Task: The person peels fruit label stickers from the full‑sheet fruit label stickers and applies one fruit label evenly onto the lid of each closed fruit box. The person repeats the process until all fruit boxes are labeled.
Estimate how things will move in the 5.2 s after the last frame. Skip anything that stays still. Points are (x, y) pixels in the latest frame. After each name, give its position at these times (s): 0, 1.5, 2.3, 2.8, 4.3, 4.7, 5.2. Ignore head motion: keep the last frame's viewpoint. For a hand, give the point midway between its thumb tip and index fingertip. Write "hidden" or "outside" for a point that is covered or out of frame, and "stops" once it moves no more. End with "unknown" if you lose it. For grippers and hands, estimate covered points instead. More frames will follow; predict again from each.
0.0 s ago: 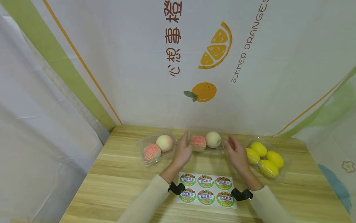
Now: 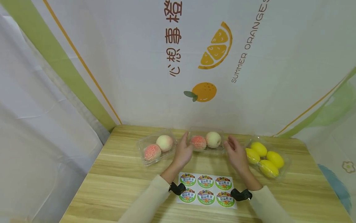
clear plastic box of two peaches: (206, 142) (206, 144) (208, 149) (207, 153) (209, 161) stops
left hand: (187, 137) (188, 144) (191, 152) (190, 159) (190, 167) (181, 170) (180, 177)
right hand: (225, 139) (222, 147) (224, 153) (224, 157) (226, 167) (233, 169) (230, 178)

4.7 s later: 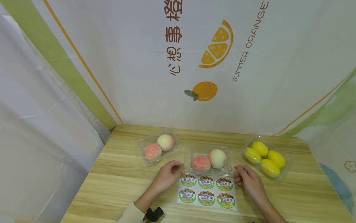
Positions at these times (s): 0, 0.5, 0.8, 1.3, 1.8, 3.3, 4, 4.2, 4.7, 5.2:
white sheet of fruit label stickers: (206, 190) (206, 190) (206, 190) (206, 190) (206, 190) (207, 194) (208, 197) (208, 196) (209, 193) (212, 179)
round fruit label sticker: (188, 180) (188, 180) (188, 180) (189, 180) (188, 180) (189, 184) (189, 186) (189, 186) (189, 181) (191, 167)
left hand: (182, 169) (181, 177) (181, 179) (181, 181) (181, 181) (181, 185) (180, 187) (180, 186) (180, 182) (181, 168)
right hand: (234, 169) (231, 178) (231, 179) (228, 184) (228, 184) (229, 188) (229, 193) (231, 193) (234, 189) (237, 172)

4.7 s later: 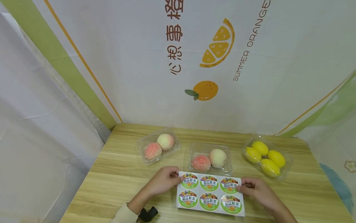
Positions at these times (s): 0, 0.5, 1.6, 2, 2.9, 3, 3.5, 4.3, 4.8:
white sheet of fruit label stickers: (209, 193) (212, 178) (214, 154) (215, 149) (217, 151) (217, 152) (217, 148) (209, 148) (204, 155)
round fruit label sticker: (189, 181) (191, 167) (192, 144) (194, 137) (195, 139) (195, 140) (196, 133) (192, 128) (192, 133)
left hand: (180, 181) (181, 167) (183, 143) (182, 140) (187, 147) (187, 146) (186, 145) (185, 139) (183, 140)
right hand: (234, 188) (237, 172) (240, 150) (244, 145) (245, 147) (245, 147) (247, 148) (239, 159) (228, 167)

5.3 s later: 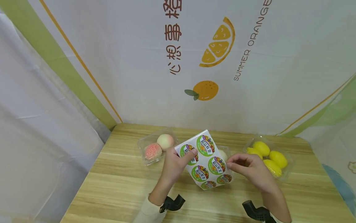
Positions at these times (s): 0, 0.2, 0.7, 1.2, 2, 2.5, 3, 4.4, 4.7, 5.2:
white sheet of fruit label stickers: (207, 166) (209, 168) (209, 171) (208, 170) (211, 175) (214, 180) (213, 181) (219, 181) stops
round fruit label sticker: (205, 146) (210, 150) (214, 154) (215, 155) (222, 163) (224, 167) (223, 169) (220, 161) stops
left hand: (194, 151) (198, 155) (202, 158) (204, 158) (211, 165) (211, 167) stops
right hand: (225, 165) (223, 164) (223, 163) (222, 164) (221, 161) (220, 162) (221, 162) (215, 166) stops

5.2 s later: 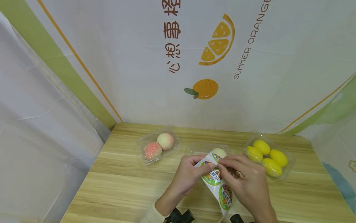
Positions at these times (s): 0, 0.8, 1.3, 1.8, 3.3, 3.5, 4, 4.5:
white sheet of fruit label stickers: (220, 181) (215, 176) (217, 173) (212, 173) (213, 190) stops
round fruit label sticker: (219, 160) (219, 157) (219, 155) (220, 160) (226, 182) (225, 181) (225, 185) (225, 185)
left hand: (213, 166) (209, 162) (206, 158) (208, 163) (213, 177) stops
right hand: (217, 166) (221, 164) (227, 158) (229, 161) (220, 176) (221, 173) (218, 178) (218, 180)

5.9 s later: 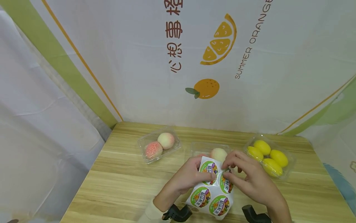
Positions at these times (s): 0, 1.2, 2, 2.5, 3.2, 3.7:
white sheet of fruit label stickers: (214, 189) (212, 186) (209, 181) (207, 178) (205, 177) (204, 176)
round fruit label sticker: (226, 182) (225, 180) (223, 176) (224, 172) (226, 171) (239, 169)
left hand: (214, 173) (212, 173) (208, 169) (204, 166) (202, 163) (201, 162)
right hand: (220, 173) (225, 170) (228, 171) (229, 171) (232, 172) (235, 170)

